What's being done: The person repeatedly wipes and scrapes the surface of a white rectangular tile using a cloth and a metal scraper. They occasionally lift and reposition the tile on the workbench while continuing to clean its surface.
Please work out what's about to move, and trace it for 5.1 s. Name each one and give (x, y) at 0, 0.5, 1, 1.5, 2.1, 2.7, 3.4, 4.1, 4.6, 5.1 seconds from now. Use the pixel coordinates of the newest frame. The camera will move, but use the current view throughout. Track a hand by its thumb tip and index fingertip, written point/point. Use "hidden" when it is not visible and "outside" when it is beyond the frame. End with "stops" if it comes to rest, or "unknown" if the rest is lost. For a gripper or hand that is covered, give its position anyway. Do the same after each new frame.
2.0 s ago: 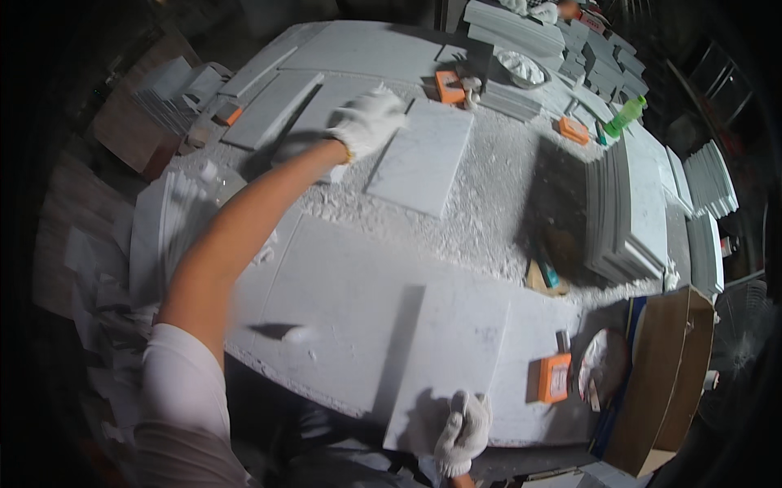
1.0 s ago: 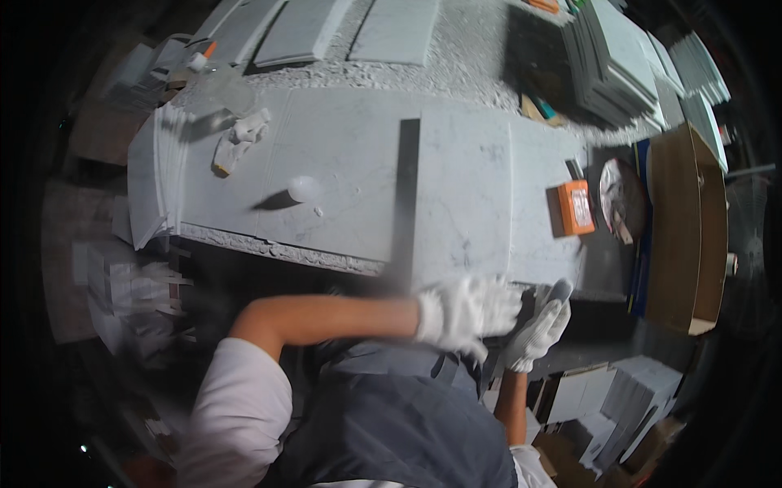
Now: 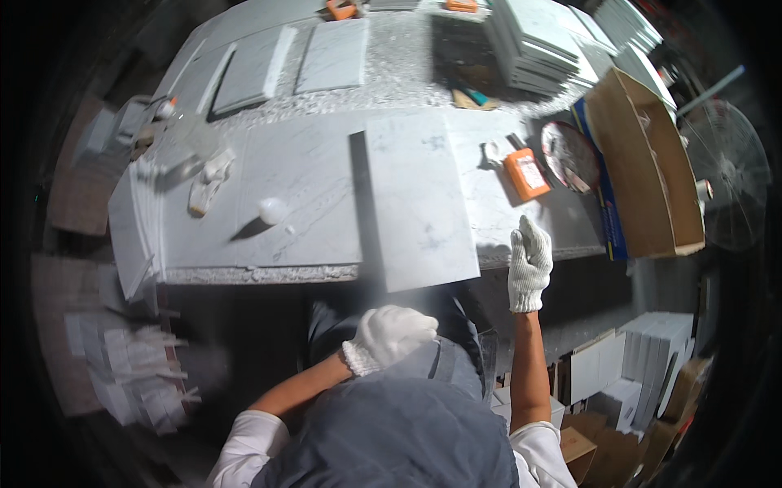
metal scraper blade: (530, 217) (582, 173) (587, 197) (451, 222) (391, 209) (401, 248) (406, 237) stops
metal scraper blade: (577, 181) hidden hidden hidden hidden (514, 179) (393, 238) (399, 240) (405, 229) (401, 229)
left hand: (431, 336)/(431, 326) (426, 334)/(422, 332) (437, 332)/(440, 327) (464, 232)/(465, 239) (409, 237)/(411, 241) (394, 273)/(392, 274) (393, 261)/(397, 265) stops
right hand: (518, 234)/(526, 219) (578, 181)/(589, 169) (589, 201)/(588, 192) (471, 248)/(481, 218) (547, 184)/(557, 166) (544, 189)/(551, 174) (419, 259)/(412, 238) (427, 264)/(410, 240) (429, 258)/(414, 229) (422, 263)/(406, 238)

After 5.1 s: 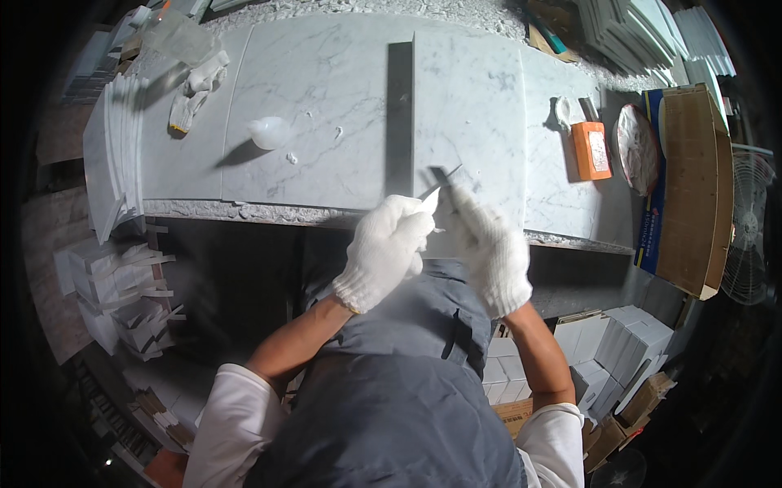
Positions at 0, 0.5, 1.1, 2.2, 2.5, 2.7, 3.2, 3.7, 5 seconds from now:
metal scraper blade: (437, 192) (451, 196) (445, 199) (468, 163) (556, 119) (575, 119) (608, 121) (629, 124) (629, 124)
metal scraper blade: (441, 179) (443, 204) (473, 188) (507, 177) (560, 197) (582, 233) (605, 252) (632, 178) (610, 182)
left hand: (425, 219)/(426, 220) (408, 221)/(421, 202) (411, 223)/(420, 202) (446, 188)/(445, 172) (520, 121)/(522, 110) (615, 130)/(602, 118) (634, 107)/(629, 82) (469, 255)/(491, 234) (474, 300)/(496, 273)
right hand: (459, 227)/(445, 191) (473, 236)/(462, 205) (478, 230)/(471, 194) (505, 206)/(525, 180) (556, 225)/(567, 204) (573, 256)/(585, 239) (596, 268)/(599, 254) (630, 203)/(640, 192) (618, 204)/(615, 191)

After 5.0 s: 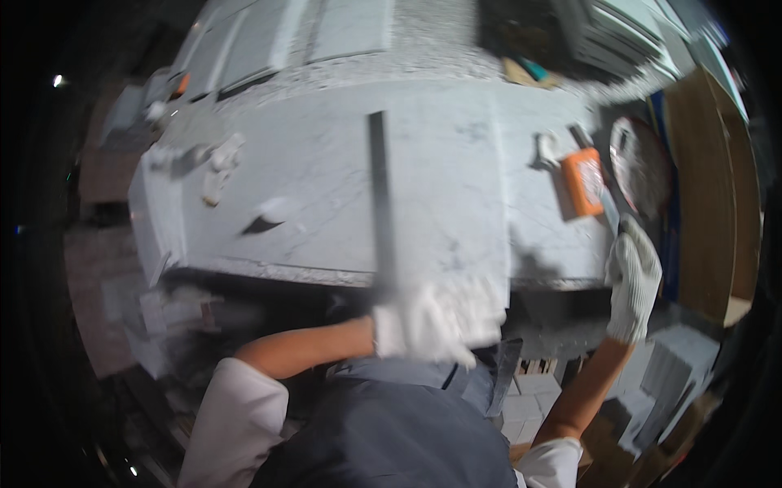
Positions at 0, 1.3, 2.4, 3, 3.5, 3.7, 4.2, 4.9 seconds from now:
metal scraper blade: (611, 212) (494, 266) (464, 233) (463, 226) (460, 225) (466, 249) (474, 263) (483, 262)
small translucent squeeze bottle: (277, 210) (279, 208) (350, 224) (351, 224) (357, 232) (359, 233) (406, 232) (422, 233)
left hand: (466, 348)/(488, 322) (300, 221)/(259, 211) (370, 229)/(348, 202) (369, 228)/(347, 203) (376, 237)/(357, 208) (378, 240)/(360, 212) (395, 237)/(401, 207) (396, 235)/(416, 214)
right hand: (620, 236)/(619, 220) (500, 295)/(504, 265) (474, 263)/(473, 233) (475, 260)/(472, 232) (472, 265)/(469, 234) (474, 282)/(475, 254) (475, 298)/(479, 265) (485, 294)/(490, 264)

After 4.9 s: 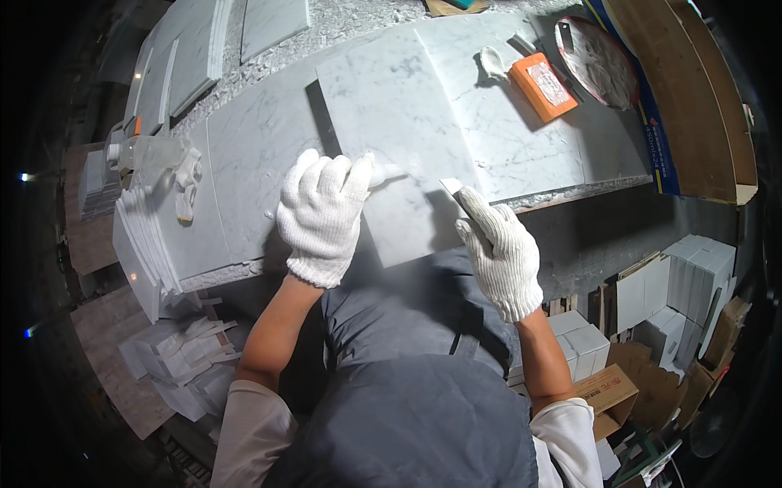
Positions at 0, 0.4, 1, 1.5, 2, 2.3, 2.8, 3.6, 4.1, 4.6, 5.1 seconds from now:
metal scraper blade: (457, 193) (457, 192) (457, 192) (458, 192) (458, 192) (459, 191) (479, 184) (482, 167) (492, 167) (532, 176) (535, 196)
small translucent squeeze bottle: (376, 173) (379, 170) (380, 169) (381, 169) (381, 170) (381, 171) (288, 152) (246, 166) (243, 173) stops
left hand: (360, 191)/(370, 160) (359, 189)/(370, 159) (358, 186)/(370, 159) (357, 186)/(371, 161) (356, 188)/(371, 162) (356, 187)/(371, 160) (300, 167)/(287, 152) (251, 176)/(244, 160) (258, 181)/(243, 168) (248, 212)/(217, 200) (442, 203)/(428, 139)
right hand: (470, 227)/(464, 193) (466, 225)/(464, 194) (462, 226)/(464, 193) (461, 225)/(464, 193) (461, 224)/(464, 193) (460, 221)/(464, 191) (484, 221)/(487, 188) (484, 204)/(488, 176) (493, 205)/(507, 165) (504, 207)/(503, 192) (530, 222)/(520, 213)

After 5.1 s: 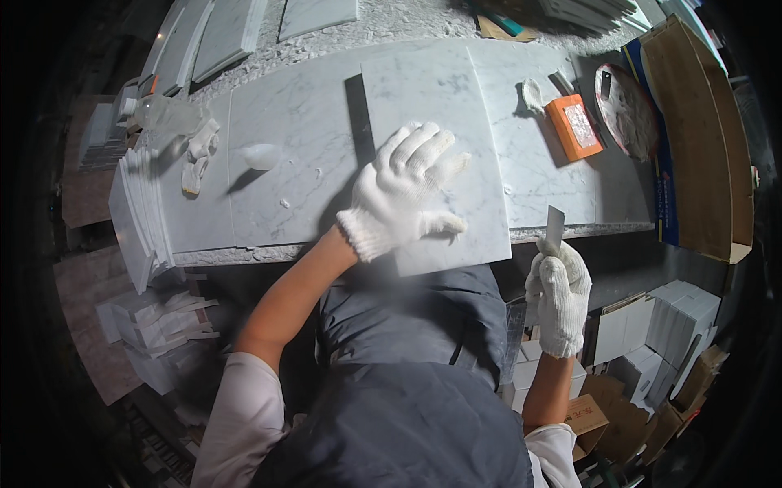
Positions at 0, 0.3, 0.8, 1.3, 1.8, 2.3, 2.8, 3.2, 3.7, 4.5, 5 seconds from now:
metal scraper blade: (553, 229) (558, 215) (537, 198) (481, 168) (446, 156) (437, 156) (427, 162) (428, 153) (425, 183) (441, 226) (633, 168)
left hand: (464, 221)/(461, 157) (452, 205)/(447, 149) (436, 205)/(426, 143) (447, 232)/(461, 167) (434, 246)/(423, 214) (427, 243)/(424, 219) (425, 241)/(424, 221) (422, 240)/(423, 221) (425, 233)/(421, 212) (448, 240)/(442, 243) (443, 269)/(444, 268)
right hand: (547, 254)/(535, 242) (545, 249)/(538, 233) (531, 238)/(532, 215) (506, 206)/(506, 170) (485, 192)/(474, 165) (485, 195)/(466, 166) (476, 199)/(457, 173) (480, 179)/(459, 153) (490, 200)/(458, 180) (476, 268)/(485, 218) (644, 201)/(648, 181)

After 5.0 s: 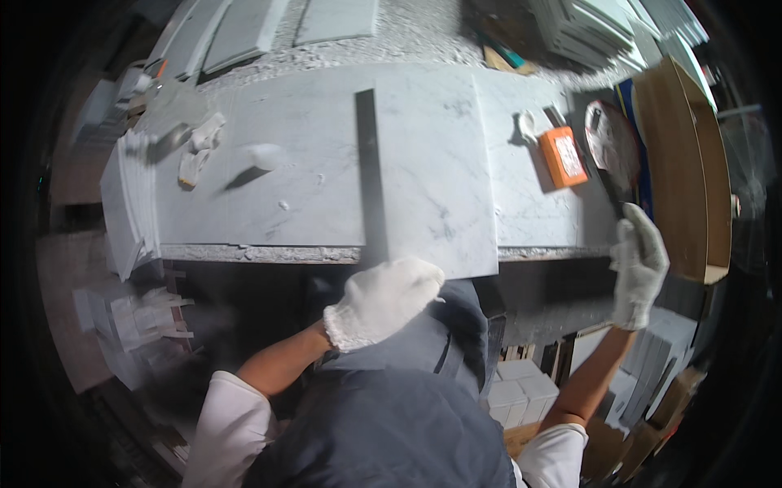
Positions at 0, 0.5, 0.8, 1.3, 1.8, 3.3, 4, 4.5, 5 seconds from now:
metal scraper blade: (615, 195) (617, 176) (616, 177) stops
loose white glove used as a rag: (200, 149) (200, 149) (202, 142) (266, 258) (321, 271) (332, 271) (345, 209) (342, 176) (338, 180)
left hand: (436, 279)/(436, 279) (245, 203)/(230, 188) (206, 159)/(195, 147) (234, 258)/(244, 251) (315, 256)/(324, 256) (304, 284)/(310, 269) (280, 158)/(253, 139) (343, 236)/(330, 198) (361, 248)/(343, 218)
right hand: (623, 226)/(628, 208) (632, 180)/(636, 172) (602, 202)/(605, 173) (325, 291)/(341, 189) (331, 299)/(323, 239) (389, 222)/(379, 218) (398, 189)/(395, 180) (342, 216)/(348, 178) (355, 221)/(357, 197)

